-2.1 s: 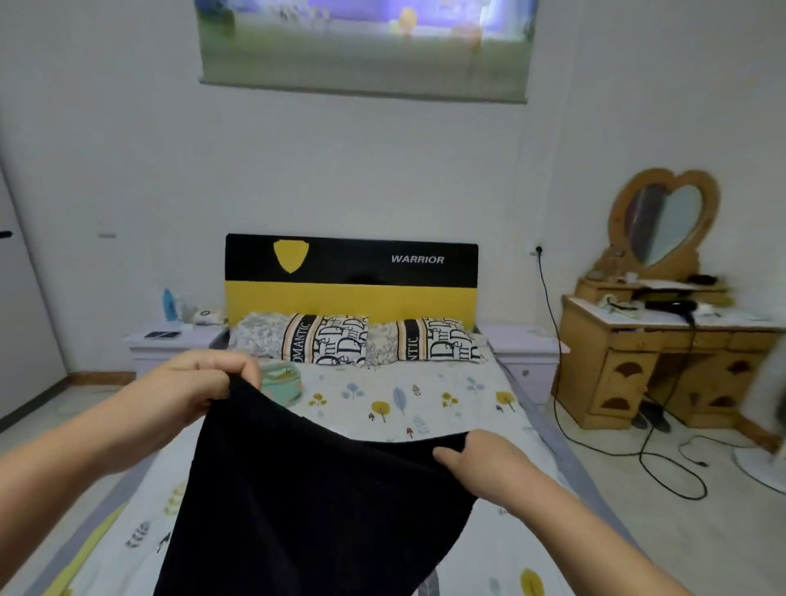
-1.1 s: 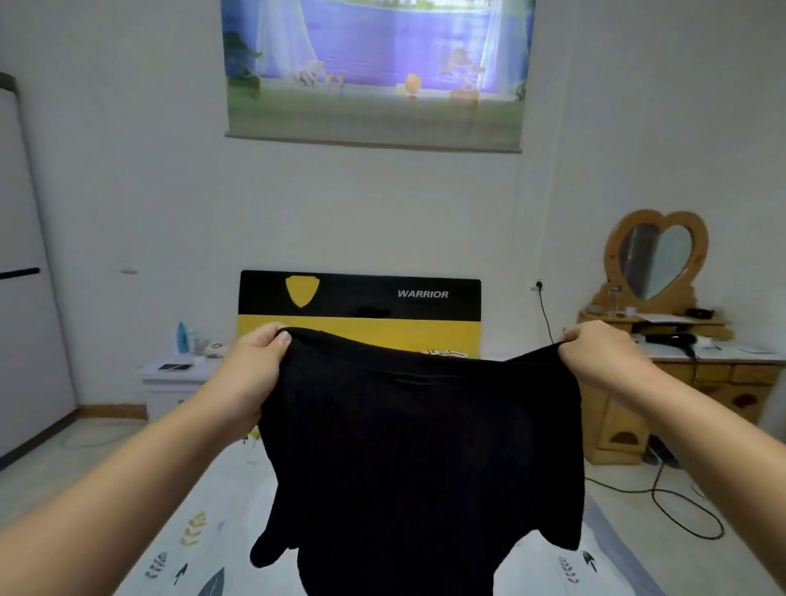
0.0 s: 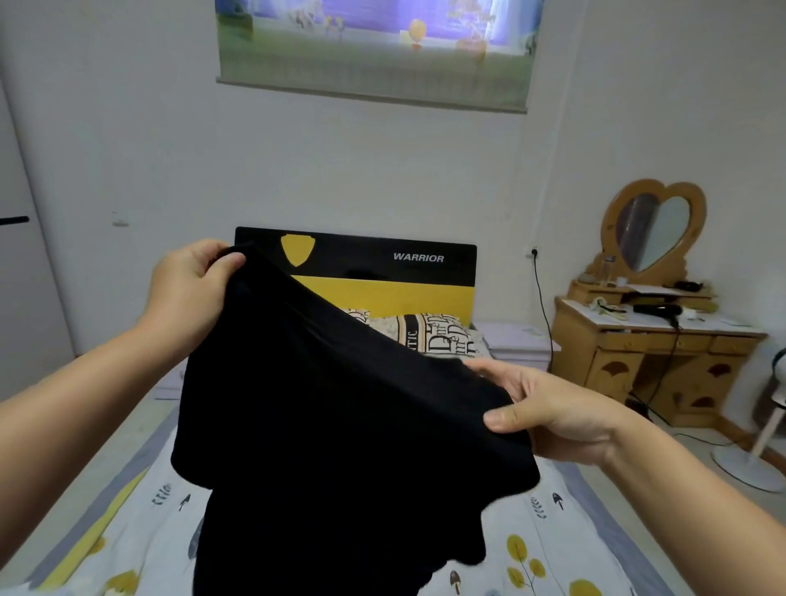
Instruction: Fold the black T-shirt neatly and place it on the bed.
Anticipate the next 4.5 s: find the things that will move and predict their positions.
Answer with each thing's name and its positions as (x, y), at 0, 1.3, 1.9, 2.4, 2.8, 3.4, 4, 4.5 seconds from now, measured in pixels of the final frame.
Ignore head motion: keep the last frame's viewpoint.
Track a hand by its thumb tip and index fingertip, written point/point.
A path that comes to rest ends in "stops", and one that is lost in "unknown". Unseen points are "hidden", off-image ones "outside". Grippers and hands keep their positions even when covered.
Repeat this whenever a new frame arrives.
black T-shirt: (338, 455) (399, 526) outside outside outside outside outside outside
left hand: (238, 250)/(248, 260) (208, 338)/(191, 337) (309, 486)/(308, 493) (322, 506)/(320, 512) (315, 540)/(294, 530) (313, 548)/(312, 529) (420, 559)/(423, 564) (378, 549)/(372, 553)
right hand: (482, 432)/(438, 379) (573, 342)/(577, 354) (450, 495)/(456, 513) (426, 511)/(428, 524) (419, 538)/(432, 536) (431, 553)/(431, 555) (437, 562)/(438, 563) (400, 577)/(399, 560)

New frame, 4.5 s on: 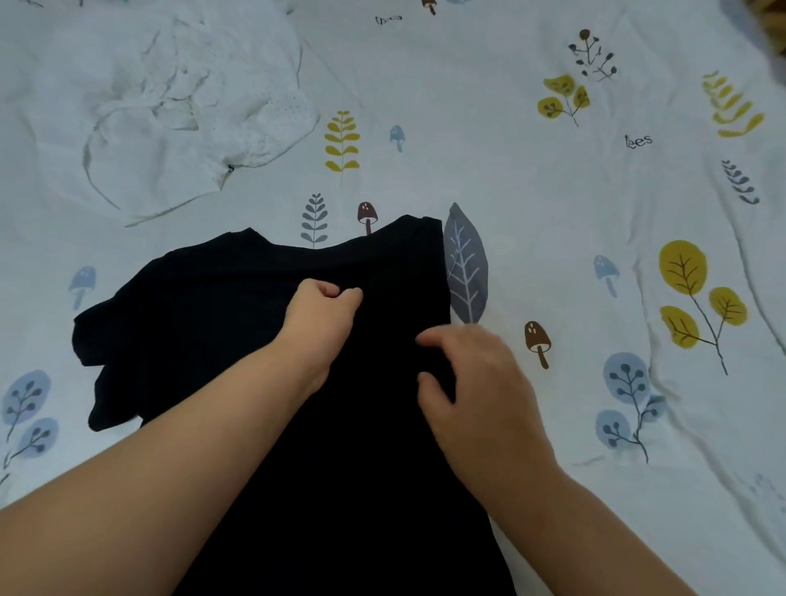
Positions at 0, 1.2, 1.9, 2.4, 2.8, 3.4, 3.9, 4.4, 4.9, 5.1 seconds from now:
black T-shirt: (332, 424) (336, 419) (338, 427) (314, 440) (289, 435) (322, 421) (335, 407) (301, 391) (291, 406) (291, 434)
left hand: (360, 286)/(349, 291) (419, 269)/(434, 233) (404, 315)/(410, 266) (108, 319)/(64, 272) (77, 288)/(38, 308) (189, 342)/(177, 327) (225, 370)/(212, 367) (144, 355)/(129, 349) (192, 368)/(178, 314) (193, 369)/(169, 314)
right hand: (412, 364)/(409, 322) (412, 329)/(434, 320) (417, 335)/(432, 282) (272, 322)/(272, 310) (233, 315)/(227, 318) (249, 296)/(274, 268) (246, 289)/(264, 281) (209, 216)/(200, 207) (205, 323)/(198, 272) (213, 344)/(217, 300)

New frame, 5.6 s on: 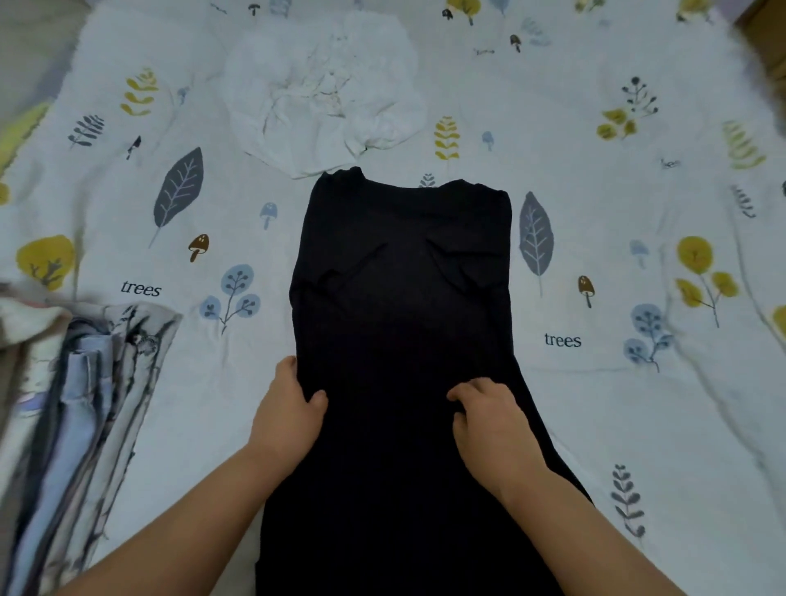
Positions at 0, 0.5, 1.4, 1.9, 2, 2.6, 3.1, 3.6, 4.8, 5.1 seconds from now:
black T-shirt: (403, 387) (423, 416) (435, 429) (425, 417) (425, 417) (421, 419) (417, 417) (411, 364) (412, 271) (411, 268)
left hand: (321, 387)/(303, 359) (320, 521)/(317, 517) (344, 566)/(361, 524) outside outside outside outside/(344, 528) (378, 466)/(342, 500) (339, 228)/(315, 203) (346, 277)/(313, 257)
right hand: (459, 402)/(445, 381) (571, 513)/(578, 484) (547, 551)/(521, 493) outside outside outside outside/(494, 557) (503, 480)/(464, 474) (492, 242)/(507, 209) (464, 278)/(495, 254)

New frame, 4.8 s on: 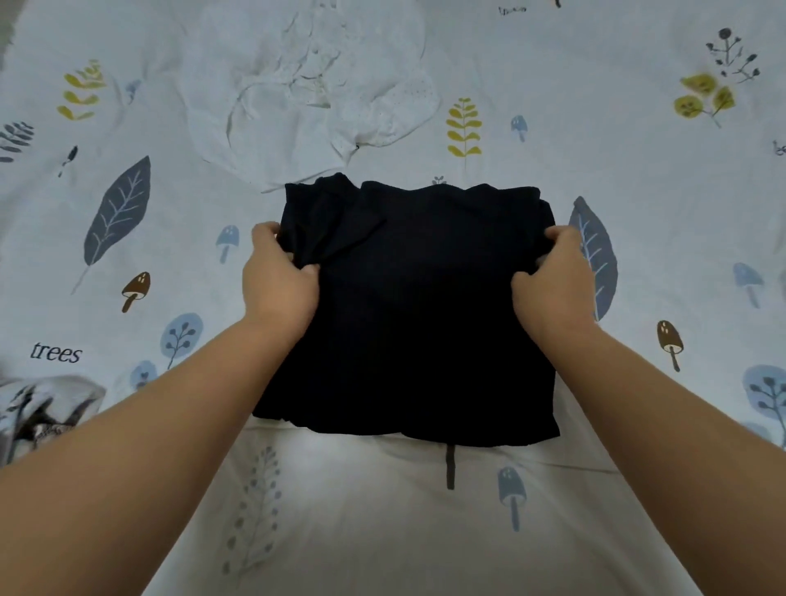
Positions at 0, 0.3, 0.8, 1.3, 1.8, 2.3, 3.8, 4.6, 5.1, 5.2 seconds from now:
black T-shirt: (415, 313) (413, 313) (421, 428) (429, 434) (424, 420) (421, 398) (416, 353) (275, 303) (8, 335) outside
left hand: (314, 259)/(283, 225) (325, 325)/(282, 298) (300, 477)/(276, 449) (278, 299)/(278, 318) (334, 398)/(322, 335) outside/(299, 561) (312, 367)/(285, 337) unknown
right hand: (527, 272)/(548, 224) (488, 326)/(531, 289) (525, 474)/(545, 421) (539, 348)/(559, 306) (504, 407)/(509, 342) outside/(545, 545) (524, 367)/(538, 349) unknown

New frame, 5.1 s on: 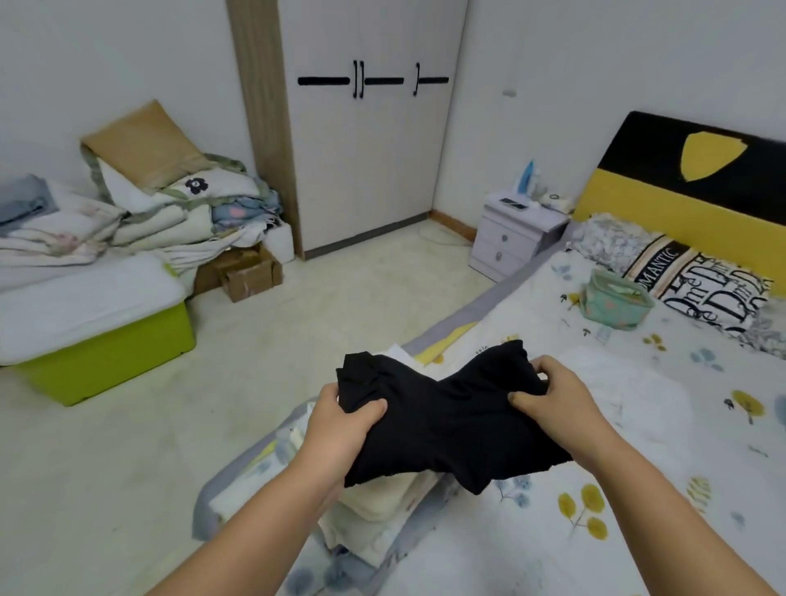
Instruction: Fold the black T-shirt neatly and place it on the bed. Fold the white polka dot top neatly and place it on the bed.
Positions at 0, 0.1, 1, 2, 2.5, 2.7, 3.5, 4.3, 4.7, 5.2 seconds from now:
black T-shirt: (448, 418) (433, 413) (382, 437) (391, 405) (379, 376) stops
white polka dot top: (620, 399) (620, 399) (620, 399) (620, 399) (620, 399) (620, 399) (620, 399) (611, 409) (611, 433) (701, 434)
left hand: (381, 396)/(363, 381) (359, 387)/(342, 374) (350, 419)/(321, 417) (361, 394)/(368, 376) (518, 473)/(524, 446) (603, 500)/(600, 468) (620, 474)/(615, 466) (564, 445)/(570, 441) (565, 439)/(557, 437) (673, 348)/(680, 350)
right hand: (510, 394)/(518, 384) (486, 377)/(493, 366) (414, 348)/(414, 337) (434, 415)/(437, 401) (606, 532)/(608, 503) outside/(714, 571) (714, 538)/(700, 530) (627, 468)/(621, 459) (656, 510)/(650, 517) outside

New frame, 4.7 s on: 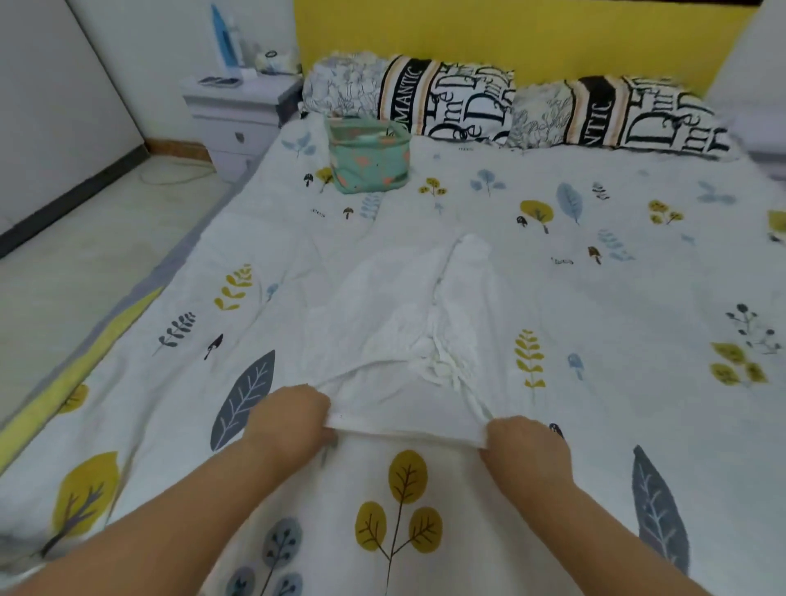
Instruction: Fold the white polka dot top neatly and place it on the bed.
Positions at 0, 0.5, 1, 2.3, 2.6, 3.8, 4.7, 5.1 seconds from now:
white polka dot top: (405, 350) (491, 334) hidden hidden hidden hidden hidden outside
left hand: (332, 419)/(316, 426) (216, 90)/(195, 63) unknown
right hand: (496, 440)/(493, 455) outside unknown

